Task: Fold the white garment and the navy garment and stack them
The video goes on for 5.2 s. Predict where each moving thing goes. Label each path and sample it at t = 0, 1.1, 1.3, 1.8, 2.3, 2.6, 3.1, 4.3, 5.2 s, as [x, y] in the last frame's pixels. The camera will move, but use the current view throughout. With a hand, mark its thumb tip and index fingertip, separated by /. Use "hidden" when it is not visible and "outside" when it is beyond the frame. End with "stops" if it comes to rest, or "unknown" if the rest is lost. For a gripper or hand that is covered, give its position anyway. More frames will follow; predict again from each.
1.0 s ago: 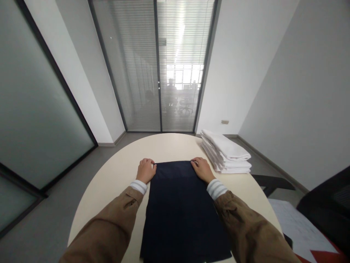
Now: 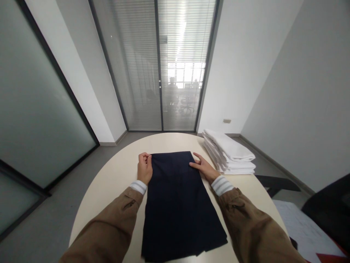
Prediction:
navy garment: [179, 201] [182, 186] [182, 186] [183, 182] [183, 188] [183, 188] [182, 184] stops
left hand: [151, 156]/[149, 156] [162, 176]/[165, 158] [161, 177]/[165, 159] [162, 172]/[163, 165] [161, 170]/[162, 167] [162, 168]/[165, 167] [161, 169]/[163, 167] [164, 170]/[170, 164] [178, 209]/[193, 192]
right hand: [191, 163]/[190, 154] [196, 174]/[192, 163] [197, 175]/[192, 161] [198, 171]/[195, 165] [201, 171]/[198, 165] [200, 172]/[196, 166] [203, 166]/[201, 162] [177, 205]/[178, 205] [198, 168]/[195, 164]

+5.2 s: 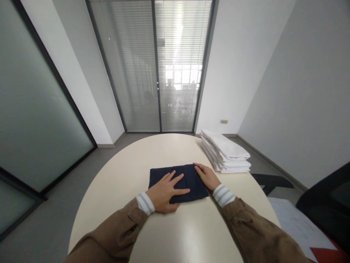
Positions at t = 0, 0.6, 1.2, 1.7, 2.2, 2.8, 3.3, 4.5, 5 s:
navy garment: [179, 183] [179, 183] [179, 183] [178, 184] [196, 147] [226, 139] stops
left hand: [176, 207]/[191, 190] [181, 195]/[187, 183] [170, 176]/[165, 165] [158, 170]/[159, 166] [157, 172]/[155, 165] [158, 173]/[155, 165] [158, 173]/[155, 165] [170, 174]/[170, 165] [170, 174]/[170, 166]
right hand: [195, 167]/[192, 164] [184, 180]/[181, 168] [190, 170]/[192, 160] [191, 180]/[189, 171] [210, 144]/[209, 137] [233, 143]/[242, 141] [232, 141]/[255, 134] [181, 174]/[179, 165] unknown

